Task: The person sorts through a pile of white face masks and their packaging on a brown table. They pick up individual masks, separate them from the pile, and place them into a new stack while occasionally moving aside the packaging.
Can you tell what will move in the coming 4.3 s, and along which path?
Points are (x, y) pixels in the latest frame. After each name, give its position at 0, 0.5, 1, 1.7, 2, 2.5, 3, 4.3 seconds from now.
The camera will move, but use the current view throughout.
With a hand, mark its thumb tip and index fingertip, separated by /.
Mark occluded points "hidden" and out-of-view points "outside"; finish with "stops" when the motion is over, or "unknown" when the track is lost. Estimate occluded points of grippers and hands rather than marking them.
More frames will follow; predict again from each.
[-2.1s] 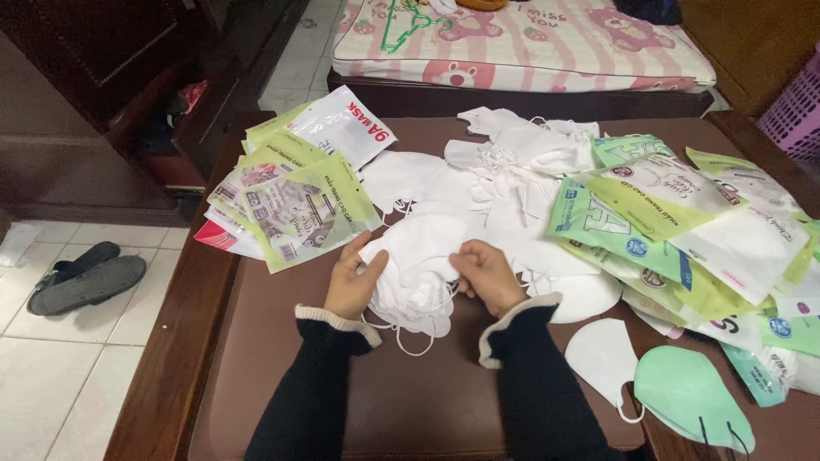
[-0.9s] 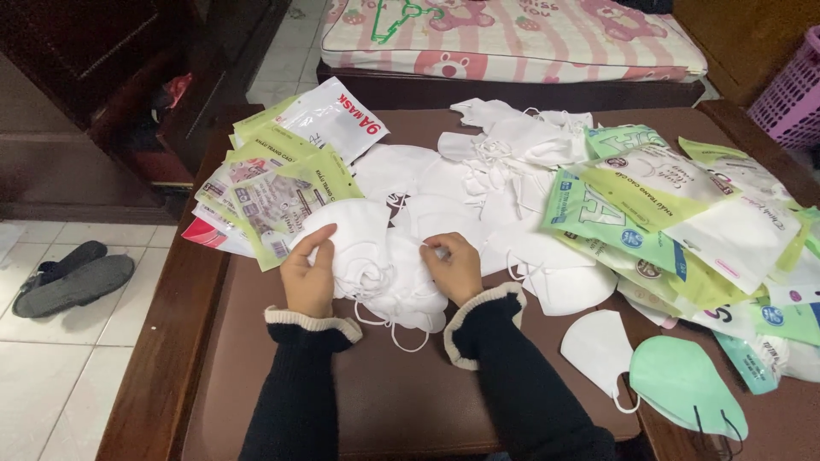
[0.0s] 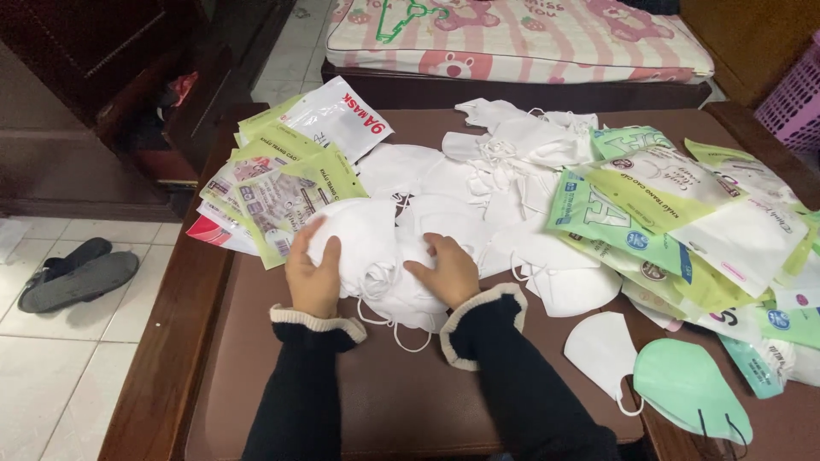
stack of white face masks: (355, 246) (345, 243) (333, 236) (355, 247) (346, 247) (379, 265) (344, 241) (343, 245)
white face mask: hidden (414, 266) (429, 219) (355, 238) hidden hidden hidden hidden
white face mask: hidden hidden hidden (415, 269) (439, 217) (383, 249) (344, 229) hidden
left hand: (335, 239)/(321, 220) (324, 242)/(327, 226) (315, 236)/(315, 223) (333, 240)/(314, 212) (324, 243)/(328, 227) (354, 243)/(350, 235) (315, 232)/(313, 227) (312, 232)/(314, 230)
right hand: (409, 261)/(426, 239) (421, 254)/(431, 246) (460, 227)/(463, 228) (416, 271)/(428, 251) (457, 233)/(462, 230) (420, 254)/(424, 254) (424, 259)/(434, 237) (415, 265)/(429, 241)

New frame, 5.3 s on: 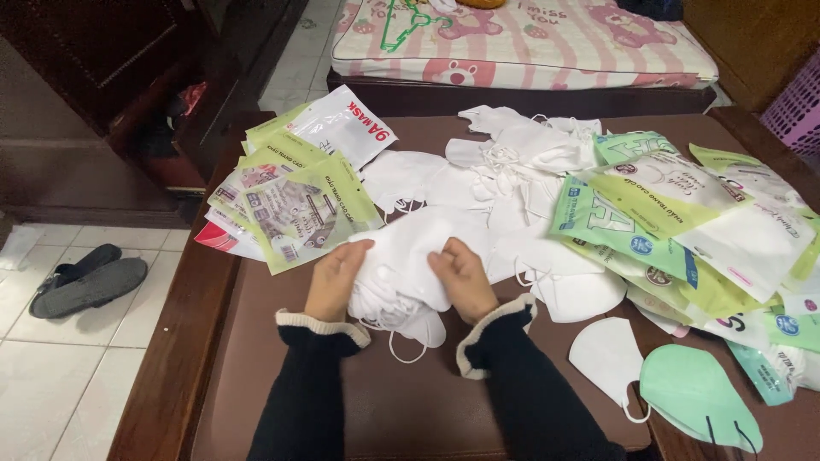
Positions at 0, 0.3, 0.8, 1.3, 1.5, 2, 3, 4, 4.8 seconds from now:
stack of white face masks: (388, 275) (390, 271) (333, 243) (350, 249) (372, 262) (370, 263) (379, 265) (394, 269) (348, 254)
white face mask: (413, 254) (409, 249) (333, 232) hidden hidden hidden hidden hidden hidden
white face mask: hidden hidden (410, 306) (442, 247) (449, 249) (372, 257) hidden hidden hidden
left hand: (362, 245)/(370, 241) (358, 238)/(363, 238) (302, 230)/(302, 226) (313, 233)/(315, 231) (346, 237)/(347, 239) (346, 239)/(345, 237) (360, 242)/(359, 241) (376, 248)/(366, 243) (315, 250)/(317, 232)
right hand: (433, 254)/(430, 256) (430, 250)/(425, 249) (411, 280)/(416, 257) (459, 241)/(462, 235) (458, 240)/(469, 223) (428, 248)/(434, 233) (503, 225)/(518, 205) (425, 254)/(430, 228) (403, 276)/(420, 240)

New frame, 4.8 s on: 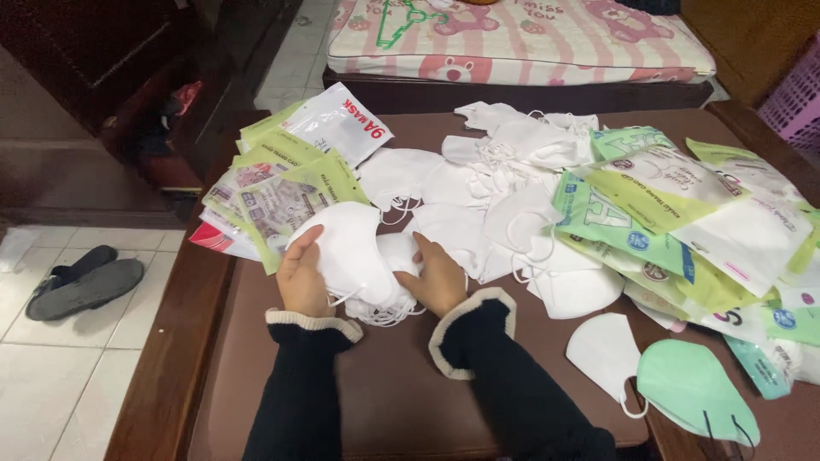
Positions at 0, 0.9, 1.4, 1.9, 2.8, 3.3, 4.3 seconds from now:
stack of white face masks: (343, 252) (375, 263) (373, 266) (380, 268) (387, 278) (392, 280) (383, 277)
white folded face mask: (602, 355) (602, 355) (602, 355) (618, 335) (398, 264) (407, 268) (389, 260)
left hand: (310, 248)/(311, 231) (350, 236)/(352, 230) (350, 246)/(331, 217) (359, 250)/(365, 239) (373, 258)/(363, 229) (378, 263)/(381, 253) (367, 260)/(357, 225)
right hand: (399, 273)/(415, 237) (418, 250)/(421, 237) (470, 278)/(480, 255) (589, 351)/(596, 317) (490, 237)/(500, 202) (510, 241)/(502, 219) (460, 244)/(481, 217)

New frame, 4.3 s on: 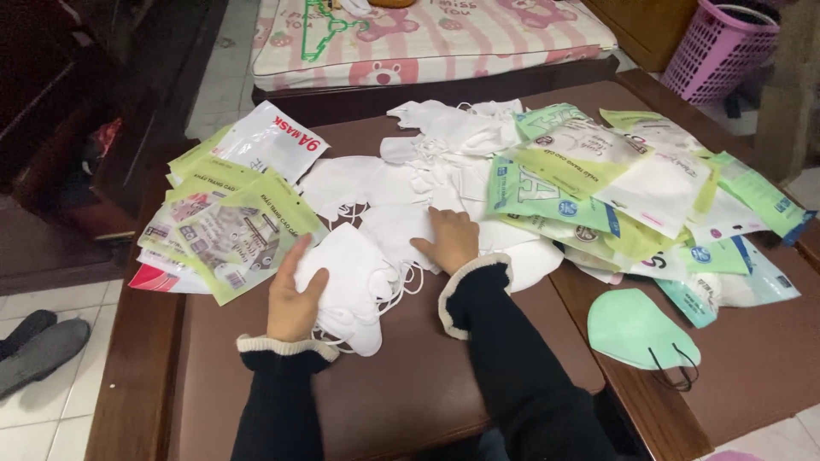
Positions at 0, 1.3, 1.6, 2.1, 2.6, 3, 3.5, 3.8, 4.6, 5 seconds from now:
stack of white face masks: (343, 284) (353, 290) (353, 289) (349, 286) (354, 288) (348, 285) (347, 280) (269, 264) (338, 274) (350, 284)
small bundle of white face masks: hidden hidden hidden hidden hidden hidden hidden (358, 279) (411, 245) (397, 249)
white face mask: hidden (393, 220) (403, 202) (349, 262) (352, 267) hidden hidden hidden hidden hidden
white face mask: hidden hidden hidden hidden (393, 224) (412, 189) (345, 251) (250, 246) hidden hidden
left hand: (324, 271)/(308, 238) (336, 264)/(335, 264) (331, 262)/(332, 264) (324, 253)/(332, 265) (331, 262)/(332, 270) (329, 257)/(331, 265) (324, 257)/(322, 260) (235, 250)/(240, 235) (311, 257)/(308, 249) (335, 262)/(329, 261)
right hand: (415, 240)/(432, 210) (408, 220)/(417, 205) (432, 197)/(430, 186) (374, 241)/(373, 229) (396, 232)/(422, 196) (435, 189)/(438, 190) (376, 237)/(377, 238) (371, 246)/(380, 230) (427, 237)/(444, 211) (438, 214)/(439, 207)

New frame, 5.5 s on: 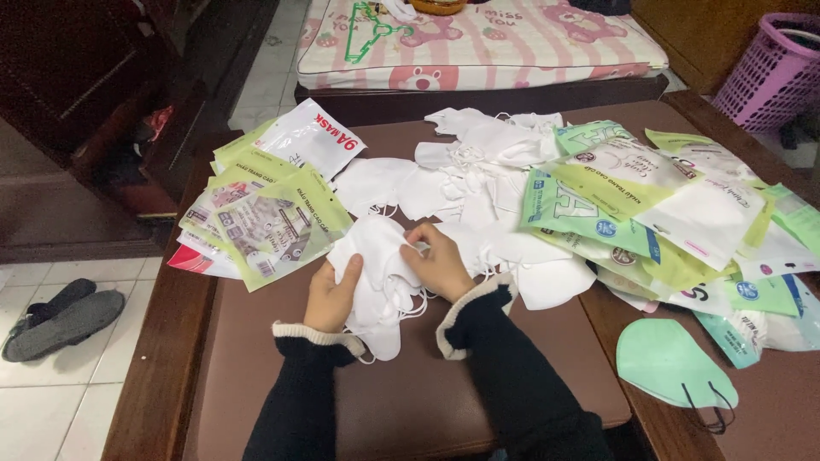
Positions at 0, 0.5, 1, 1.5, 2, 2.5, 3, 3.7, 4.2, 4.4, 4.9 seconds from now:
stack of white face masks: (377, 288) (370, 284) (372, 281) (372, 293) (375, 281) (371, 282) (380, 288) (375, 281) (376, 282) (375, 280) (362, 277)
small bundle of white face masks: (448, 246) (448, 246) (448, 246) (448, 246) (448, 246) (448, 246) (448, 246) (448, 246) (448, 246) (448, 246) (464, 271)
left hand: (363, 253)/(354, 251) (352, 260)/(302, 224) (353, 267)/(361, 254) (352, 250)/(362, 253) (350, 265)/(341, 235) (352, 267)/(360, 254) (366, 260)/(365, 263) (355, 255)/(355, 259) (357, 256)/(357, 261) (357, 256)/(356, 260) (343, 252)/(340, 255)
right hand: (403, 249)/(409, 242) (411, 247)/(417, 237) (458, 240)/(470, 214) (413, 235)/(418, 228) (449, 246)/(469, 225) (466, 229)/(467, 223) (405, 255)/(405, 247) (465, 244)/(464, 240) (465, 244)/(467, 238) stops

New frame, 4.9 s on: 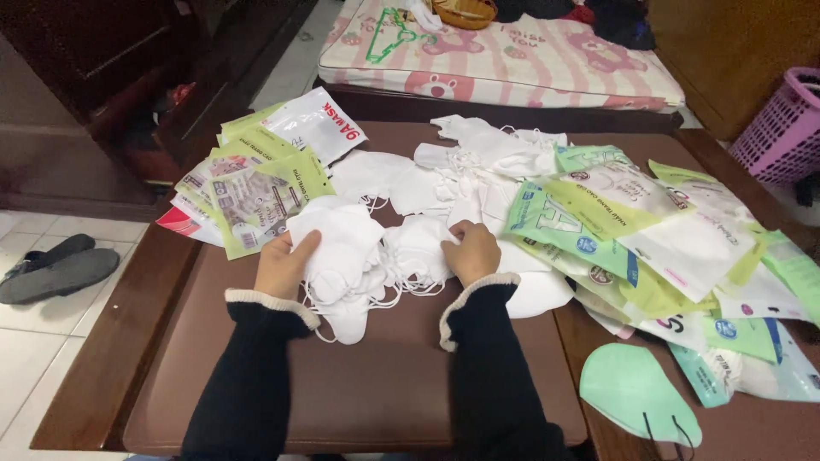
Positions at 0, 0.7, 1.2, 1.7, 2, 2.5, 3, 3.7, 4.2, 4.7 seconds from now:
stack of white face masks: (340, 259) (339, 264) (364, 266) (371, 262) (360, 259) (367, 262) (366, 260) (365, 263) (373, 267) (360, 258)
small bundle of white face masks: (419, 250) (399, 237) (421, 231) (420, 249) stops
left hand: (323, 231)/(321, 234) (329, 236)/(329, 242) (348, 236)/(353, 245) (363, 241)/(357, 240) (336, 232)/(331, 222) (343, 246)/(337, 220) (341, 248)/(334, 219) (340, 240)/(343, 234) (357, 245)/(354, 240) (335, 243)/(326, 220)
right hand: (449, 244)/(453, 235) (419, 221)/(427, 209) (452, 208)/(449, 204) (445, 226)/(449, 222) (439, 251)/(456, 236) (458, 219)/(459, 214) (439, 230)/(452, 222) (456, 226)/(477, 208) (416, 234)/(422, 221) (429, 252)/(446, 233)

